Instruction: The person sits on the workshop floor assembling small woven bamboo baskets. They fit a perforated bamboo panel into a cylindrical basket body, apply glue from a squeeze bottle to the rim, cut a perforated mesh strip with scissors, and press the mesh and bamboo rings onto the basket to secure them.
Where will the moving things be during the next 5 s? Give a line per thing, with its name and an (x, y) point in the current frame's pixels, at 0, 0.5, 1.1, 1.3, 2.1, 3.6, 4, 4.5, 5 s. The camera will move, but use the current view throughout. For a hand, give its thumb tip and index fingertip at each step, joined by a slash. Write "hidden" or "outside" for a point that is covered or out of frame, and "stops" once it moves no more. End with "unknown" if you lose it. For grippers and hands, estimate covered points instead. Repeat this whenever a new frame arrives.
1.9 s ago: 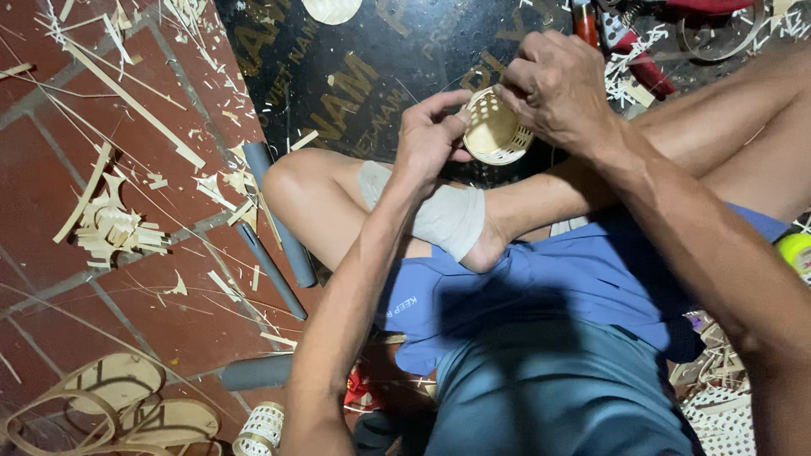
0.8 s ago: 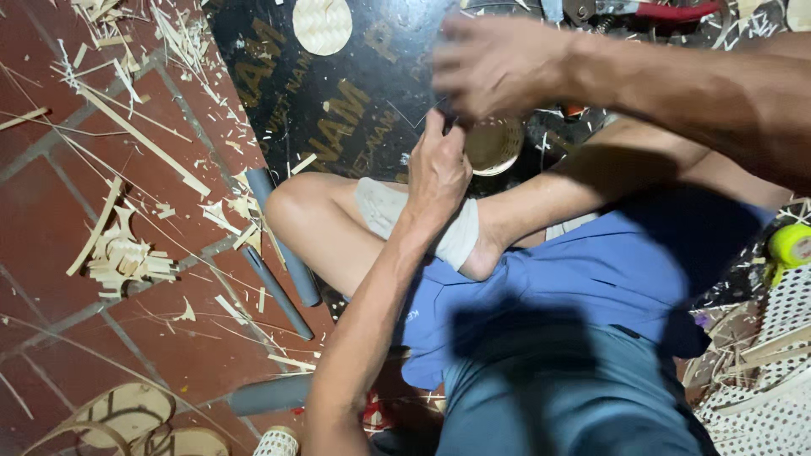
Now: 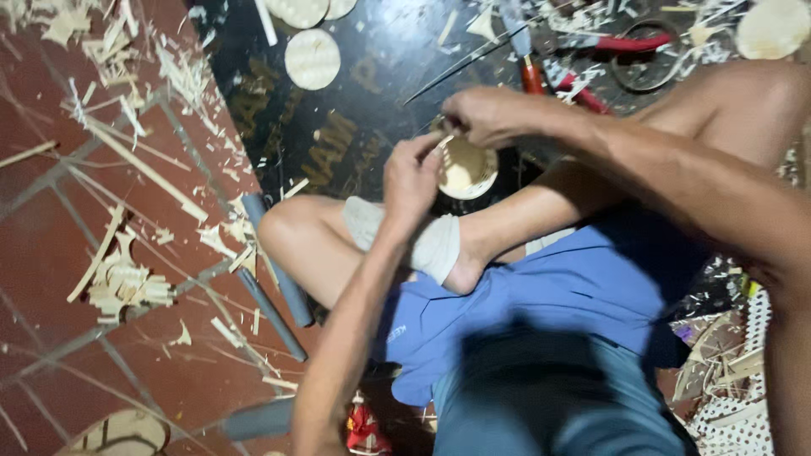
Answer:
small woven bamboo basket: (465, 166) (475, 189) (471, 158) (475, 158) (482, 160) (433, 216) (437, 229) (439, 243) (447, 245)
left hand: (437, 150)/(441, 136) (453, 174)/(447, 170) (444, 161)/(438, 157) (448, 164)/(446, 157) (469, 176)/(468, 159) (428, 276)/(399, 248) (425, 279)/(399, 248) (452, 265)/(402, 213) (475, 300)/(406, 204)
right hand: (465, 133)/(462, 128) (477, 160)/(475, 154) (486, 114)/(486, 111) (486, 140)/(486, 139) (460, 155)/(459, 161) (488, 224)/(491, 205) (482, 225)/(485, 215) (476, 196)/(470, 205) (463, 191)/(464, 198)

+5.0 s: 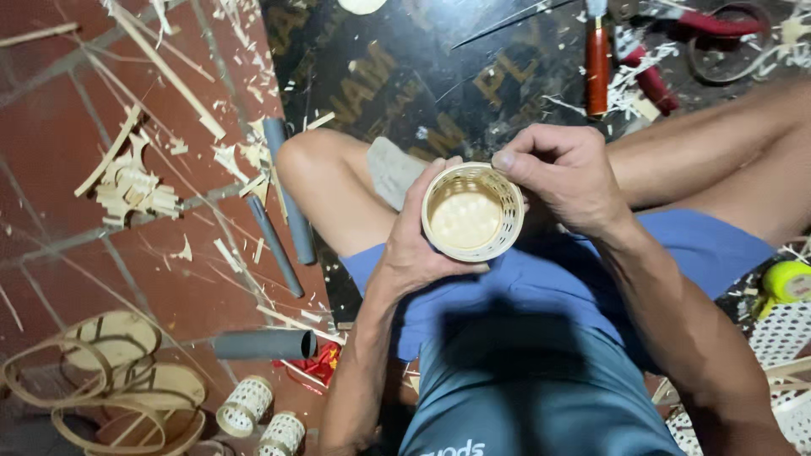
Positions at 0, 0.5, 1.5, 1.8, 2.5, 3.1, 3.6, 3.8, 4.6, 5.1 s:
small woven bamboo basket: (473, 212) (502, 187) (481, 130) (503, 136) (596, 145) (558, 206) (572, 219) (572, 218) (518, 180) (528, 182)
left hand: (489, 273)/(439, 161) (496, 244)/(479, 137) (469, 149)/(460, 120) (501, 158)/(485, 122) (608, 233)/(537, 81) (576, 285)/(497, 128) (587, 301)/(513, 144) (591, 297)/(513, 139) (561, 268)/(464, 119) (563, 278)/(460, 109)
right hand: (504, 158)/(501, 166) (719, 92)/(704, 108) outside outside outside (781, 211)/outside (748, 207)/(786, 115) (745, 187)/(794, 112) unknown

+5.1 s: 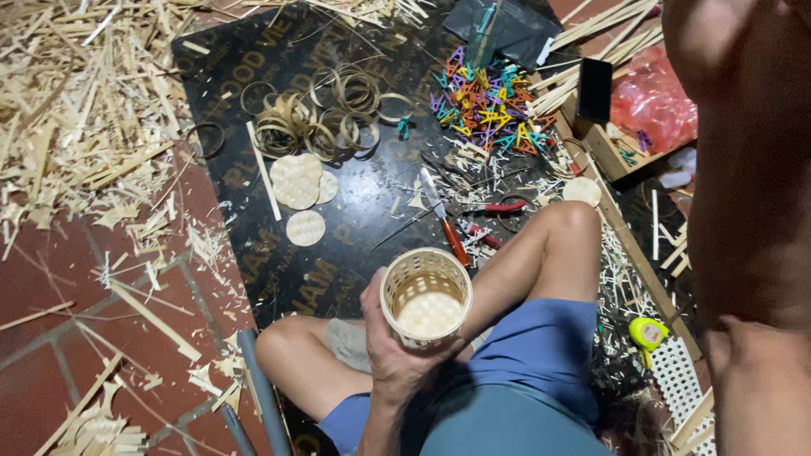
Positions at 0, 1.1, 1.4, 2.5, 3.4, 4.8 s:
small woven bamboo basket: (426, 296) (420, 286) (427, 293) (428, 294) (430, 283) (390, 271)
glue squeeze bottle with red top: hidden (486, 204) (470, 213) (477, 235) (446, 273) (650, 224)
left hand: (464, 341)/(383, 272) (442, 311)/(358, 260) (443, 316)/(365, 266) (441, 314)/(376, 272) (447, 309)/(373, 266) (371, 309)/(333, 262)
right hand: (741, 31)/outside (492, 223)/(468, 185) (482, 234)/(457, 194) (489, 265)/(456, 217) (464, 289)/(434, 248) (635, 233)/(641, 222)

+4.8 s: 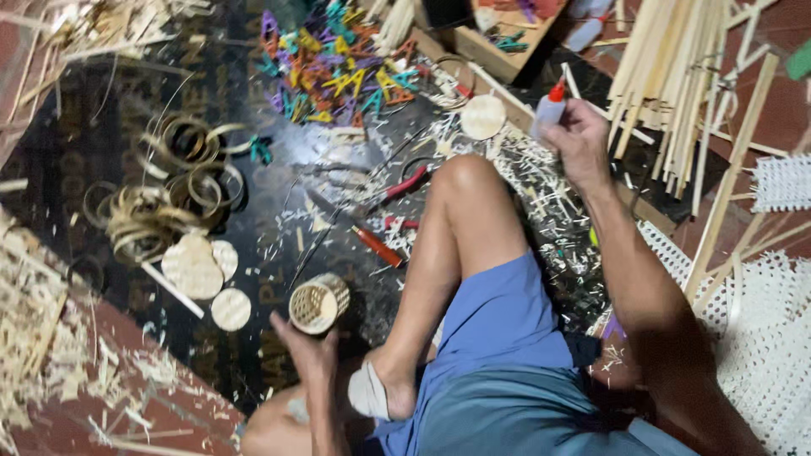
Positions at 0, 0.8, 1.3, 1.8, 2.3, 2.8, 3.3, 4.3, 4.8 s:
glue squeeze bottle with red top: (549, 111) (617, 23) (621, 21) stops
pink plastic bag: hidden outside outside (520, 7) outside (521, 3) outside outside outside
glue squeeze bottle with red top: hidden hidden hidden hidden hidden hidden hidden (527, 35) (485, 93)
right hand: (541, 125)/(544, 106) outside outside (542, 62)/(554, 68) (563, 15)/outside (595, 60)/(592, 52) (501, 4)/(502, 1) (511, 56)/(521, 22) (491, 71)/(487, 69)

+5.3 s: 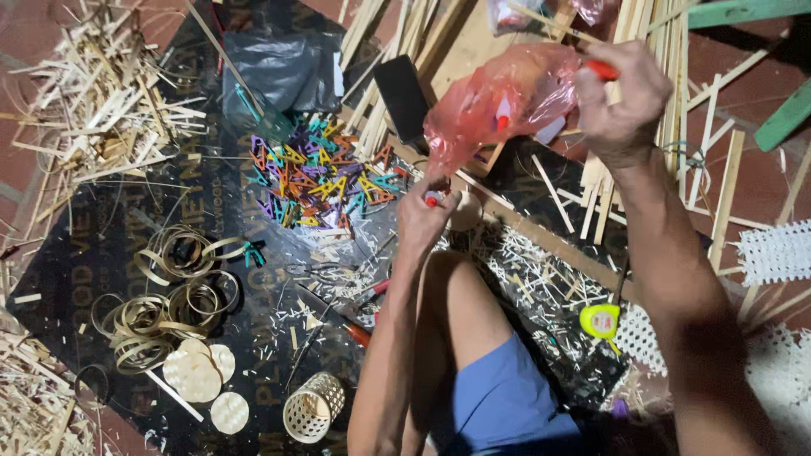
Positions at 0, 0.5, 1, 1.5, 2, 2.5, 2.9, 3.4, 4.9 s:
pink plastic bag: (504, 101) (498, 110) (464, 114) (484, 118) stops
glue squeeze bottle with red top: (435, 200) (443, 206) (417, 193) (428, 305) (394, 395) (381, 397) (437, 352) (495, 304) (509, 347)
left hand: (457, 195)/(442, 177) (466, 201)/(452, 176) (442, 189)/(425, 162) (454, 302)/(452, 296) (418, 387)/(422, 382) (347, 380)/(383, 373) (420, 327)/(448, 328) (520, 287)/(531, 290) (538, 369)/(538, 353)
right hand: (580, 71)/(579, 63) (474, 92)/(467, 89) (485, 102)/(481, 91) (468, 281)/(468, 282) (415, 306)/(421, 307) (542, 331)/(548, 312) (540, 331)/(544, 313) (581, 339)/(579, 298) (537, 305)/(533, 307)

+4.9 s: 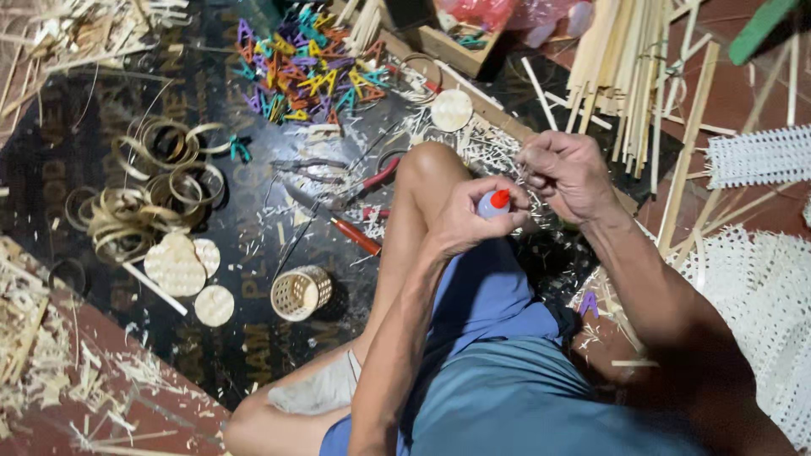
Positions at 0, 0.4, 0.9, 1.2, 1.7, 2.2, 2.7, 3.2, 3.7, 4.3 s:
glue squeeze bottle with red top: (494, 204) (486, 204) (490, 206) (490, 209) (449, 221) (350, 229) (312, 262) (339, 238) (377, 228) hidden
knife with orange-red handle: (333, 219) (333, 219) (333, 219) (333, 219) (333, 219) (333, 219) (311, 202) (446, 204) (481, 189) (476, 226)
thin clear glue nozzle tip: (525, 171) (517, 174) (507, 187) (498, 193) (423, 206) (352, 218) (286, 229) (318, 196) (370, 187) hidden
left hand: (521, 221)/(521, 208) (514, 218)/(511, 206) (517, 219)/(514, 208) (516, 221)/(515, 213) (476, 243)/(479, 208) (369, 223)/(347, 206) (288, 244)/(289, 215) (319, 220)/(321, 184) (369, 213)/(369, 178) (392, 211)/(390, 181)
right hand: (523, 163)/(519, 167) (529, 160)/(528, 157) (514, 179)/(516, 178) (504, 186)/(510, 188) (449, 198)/(448, 195) (346, 195)/(341, 188) (313, 210)/(311, 198) (424, 187)/(414, 194) (461, 177)/(458, 173) (434, 211)/(400, 165)

